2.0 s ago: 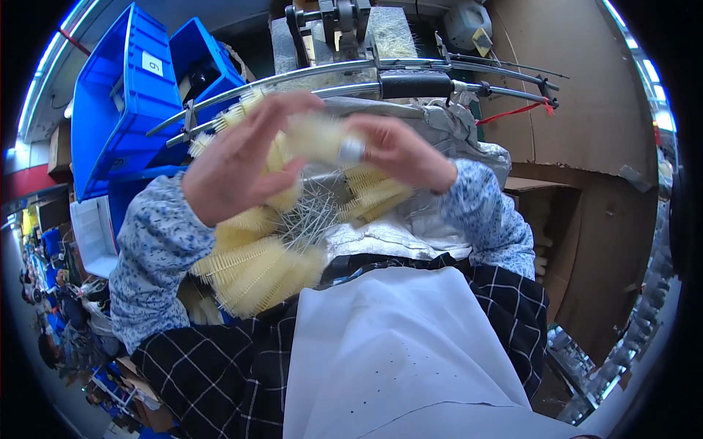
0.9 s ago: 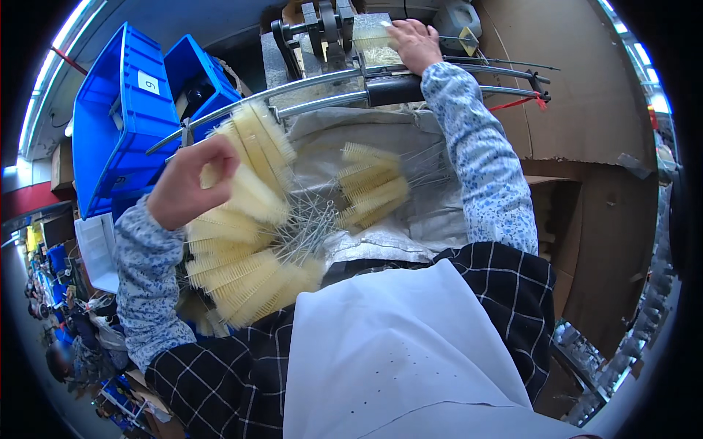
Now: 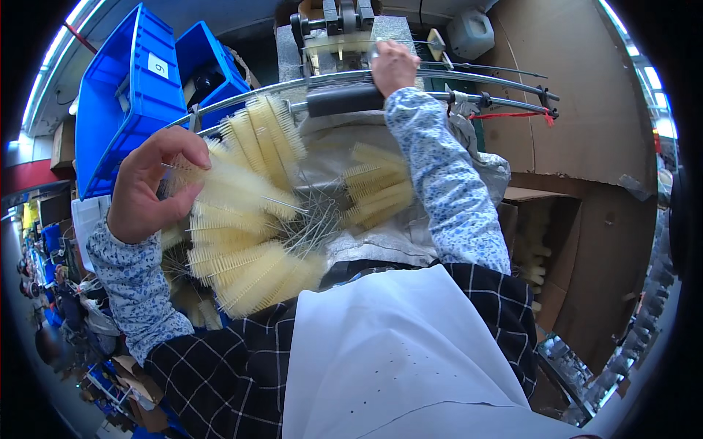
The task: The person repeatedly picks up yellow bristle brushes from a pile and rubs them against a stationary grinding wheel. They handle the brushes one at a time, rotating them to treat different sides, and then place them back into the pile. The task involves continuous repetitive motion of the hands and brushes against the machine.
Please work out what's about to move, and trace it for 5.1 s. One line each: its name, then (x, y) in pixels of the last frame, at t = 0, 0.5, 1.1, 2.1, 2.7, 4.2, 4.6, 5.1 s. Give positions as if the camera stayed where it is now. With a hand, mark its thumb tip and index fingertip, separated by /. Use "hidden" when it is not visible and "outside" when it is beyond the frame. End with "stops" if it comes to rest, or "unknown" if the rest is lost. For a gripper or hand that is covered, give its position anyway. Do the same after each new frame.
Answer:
sliding metal carriage with black grip: (346, 98) (366, 95) (414, 93) (414, 93) (414, 93) (362, 96) (420, 90) (414, 93)
yellow bristle brush: (338, 45) (360, 44) (427, 51) (381, 158) (381, 158) (381, 158) (381, 158) hidden
yellow bristle brush: (220, 182) (225, 178) (253, 168) (394, 50) (395, 42) (357, 42) (406, 41) (379, 175)
yellow bristle brush: (267, 201) (267, 201) (267, 201) (265, 214) (244, 191) (234, 187) (250, 178) (335, 153)
left hand: (192, 192)/(198, 163) (193, 188)/(200, 159) (215, 178)/(220, 148) (252, 223)/(264, 195) (206, 203)/(205, 175) (196, 214)/(195, 174) (201, 195)/(200, 162) (299, 167)/(301, 139)
right hand: (380, 56)/(379, 49) (399, 56)/(398, 47) (474, 63)/(467, 55) (413, 56)/(406, 47) (409, 47)/(395, 36) (397, 57)/(394, 47) (449, 44)/(448, 36) (421, 141)/(401, 119)

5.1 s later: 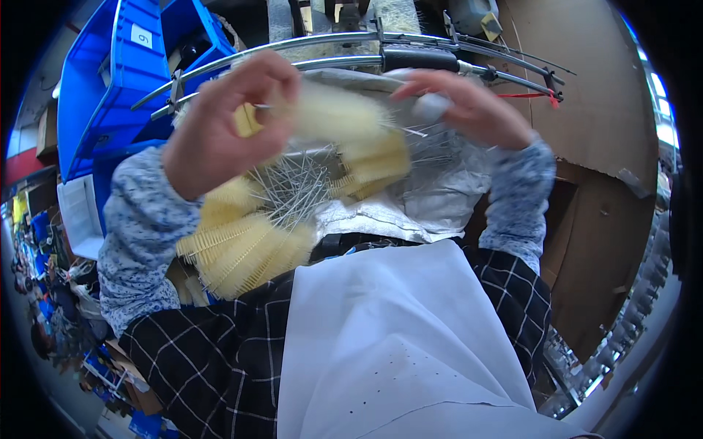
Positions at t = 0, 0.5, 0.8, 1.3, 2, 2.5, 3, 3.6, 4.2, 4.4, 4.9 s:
sliding metal carriage with black grip: (418, 57) (418, 57) (418, 57) (418, 57) (387, 59) (322, 63) (417, 61) stops
yellow bristle brush: (327, 114) (396, 14) (392, 13) (397, 5) (379, 6) (321, 8) (406, 8) (373, 132) stops
yellow bristle brush: (231, 193) (219, 192) (217, 198) (195, 157) (184, 171) (208, 165) (185, 154) (325, 83) (394, 13) (390, 13) (402, 8)
yellow bristle brush: hidden hidden hidden hidden hidden hidden hidden (278, 108) (268, 98) (269, 100) (233, 88)
left hand: (286, 129)/(289, 98) (202, 200)/(206, 165) (184, 204)/(186, 181) (138, 188)/(135, 162) (149, 191)/(147, 168) (169, 187)/(176, 155) (150, 173)/(147, 147) (289, 88)/(291, 57) (246, 103)/(268, 72) (245, 103)/(264, 79) (204, 97)/(211, 71)
right hand: (423, 108)/(402, 83) (419, 21)/(408, 14) (411, 18)/(397, 10) (413, 11)/outside (418, 23)/(420, 9) (362, 21)/(364, 10) (442, 20)/(443, 9) (419, 92)/(402, 72) (413, 21)/(406, 10) (409, 18)/(400, 9) (428, 20)/(438, 1)

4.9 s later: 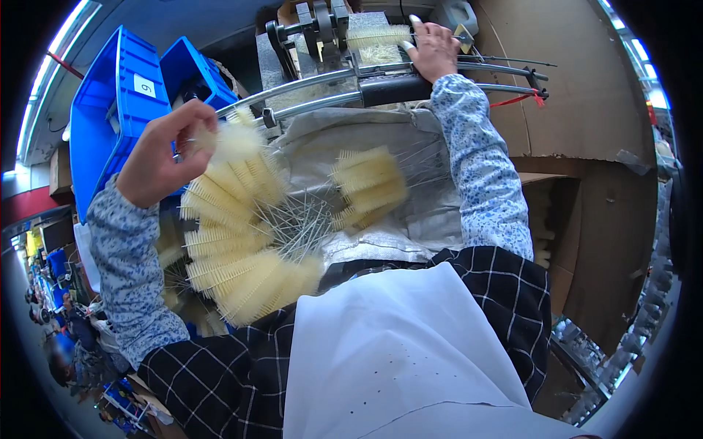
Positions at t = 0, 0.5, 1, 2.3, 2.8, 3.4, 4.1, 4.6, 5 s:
sliding metal carriage with black grip: (397, 88) (365, 91) (314, 102) (398, 88) (398, 88) (398, 88) (363, 92) (316, 101) (397, 88)
yellow bristle brush: (378, 37) (350, 41) (305, 49) (371, 191) stops
yellow bristle brush: (231, 140) (219, 156) (237, 153) (320, 136) (372, 45) (371, 35) (351, 40) (309, 47) (380, 36)
yellow bristle brush: hidden hidden hidden hidden (253, 144) (244, 135) (204, 127) (218, 124) (206, 131)
left hand: (206, 151)/(210, 127) (195, 169)/(199, 141) (216, 164)/(222, 139) (304, 141)/(309, 107) (242, 137)/(244, 112) (225, 124)/(230, 106) (175, 117)/(174, 92) (194, 118)/(194, 92) (180, 127)/(180, 102)
right hand: (405, 45)/(411, 23) (390, 50)/(389, 35) (347, 55)/(346, 45) (352, 145)/(334, 133) (395, 50)/(387, 40) (391, 39)/(378, 28) (391, 50)/(389, 38) (350, 54)/(348, 46) (415, 47)/(415, 35)

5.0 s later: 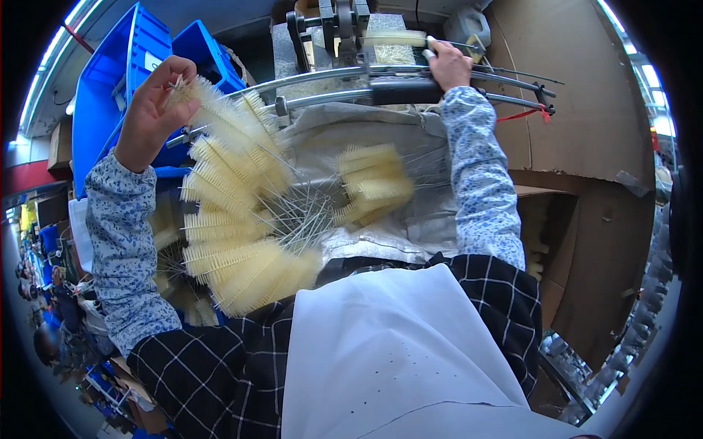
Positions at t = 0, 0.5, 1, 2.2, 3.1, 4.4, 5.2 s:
sliding metal carriage with black grip: (408, 90) (414, 89) (414, 89) (414, 89) (362, 91) (350, 92) (386, 89)
yellow bristle brush: (394, 38) (418, 51) (369, 166) stops
yellow bristle brush: (218, 113) (244, 109) (354, 66) (388, 38) (355, 39) (344, 40) (374, 37)
yellow bristle brush: hidden hidden hidden (260, 122) (231, 139) (214, 183) (210, 185)
left hand: (192, 106)/(194, 80) (213, 90)/(218, 65) (288, 110)/(287, 74) (227, 110)/(232, 94) (192, 133)/(195, 113) (170, 193)/(167, 165) (166, 204)/(163, 171)
right hand: (428, 52)/(429, 40) (463, 66)/(454, 57) (386, 84)/(375, 67) (409, 45)/(396, 29) (391, 54)/(390, 42) (386, 54)/(384, 44) (415, 52)/(414, 38)

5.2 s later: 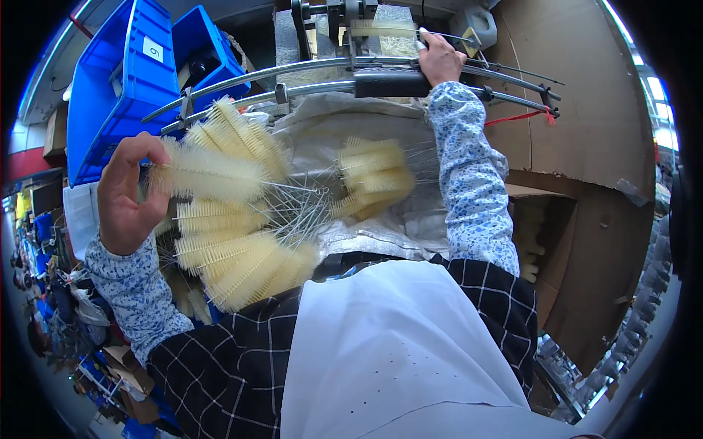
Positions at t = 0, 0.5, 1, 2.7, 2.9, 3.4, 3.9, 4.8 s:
sliding metal carriage with black grip: (392, 82) (327, 86) (325, 87) (412, 84) stops
yellow bristle brush: (382, 29) (326, 31) (324, 32) (405, 31) (409, 32) (377, 166) stops
yellow bristle brush: (207, 173) (208, 179) (209, 176) (200, 167) (238, 145) (354, 114) (397, 41) (394, 25)
left hand: (159, 193)/(157, 158) (158, 197)/(156, 161) (160, 197)/(157, 161) (137, 189)/(129, 150) (185, 150)/(184, 117) (308, 110)/(310, 87) (220, 140)/(220, 114) (219, 133)/(227, 115)
right hand: (424, 47)/(423, 32) (367, 44)/(368, 30) (364, 45)/(365, 32) (439, 47)/(440, 34) (455, 38)/(457, 31) (432, 110)/(416, 97) (419, 49)/(411, 38) (418, 40)/(410, 22)

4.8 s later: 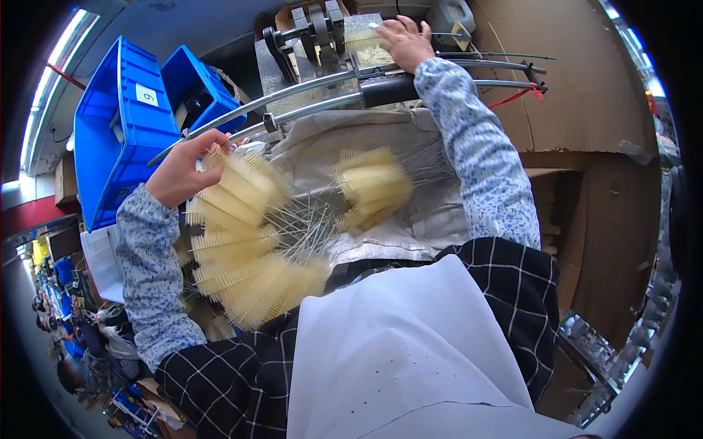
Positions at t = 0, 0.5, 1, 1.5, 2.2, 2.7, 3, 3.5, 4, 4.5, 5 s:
sliding metal carriage with black grip: (394, 88) (386, 90) (312, 106) (341, 98) (390, 88) (390, 88) (390, 88) (390, 88) (384, 90) (316, 106) (342, 99)
yellow bristle brush: (366, 34) (366, 40) (305, 53) (330, 46) (395, 47) (352, 149) stops
yellow bristle brush: (236, 176) (212, 166) (223, 168) (231, 161) (280, 133) (368, 49) (365, 45) (360, 41) (367, 39) (308, 52) (331, 46)
yellow bristle brush: hidden hidden hidden hidden hidden (230, 207) (229, 205) (214, 193) (185, 185) (182, 183) (193, 179)
left hand: (217, 169)/(222, 151) (184, 162)/(184, 142) (193, 166)/(195, 143) (202, 157)/(202, 133) (250, 128)/(252, 106) (239, 172)/(242, 130) (219, 213)/(223, 189) (193, 181)/(194, 169) (160, 192)/(157, 168) (164, 191)/(160, 163) (172, 183)/(169, 157)
right hand: (391, 44)/(380, 27) (407, 48)/(405, 34) (346, 61)/(343, 49) (373, 53)/(368, 44) (454, 54)/(447, 52) (387, 62)/(377, 53) (386, 51)/(377, 43) (383, 43)/(369, 32) (406, 49)/(404, 32) (347, 58)/(347, 48) (374, 51)/(372, 46)

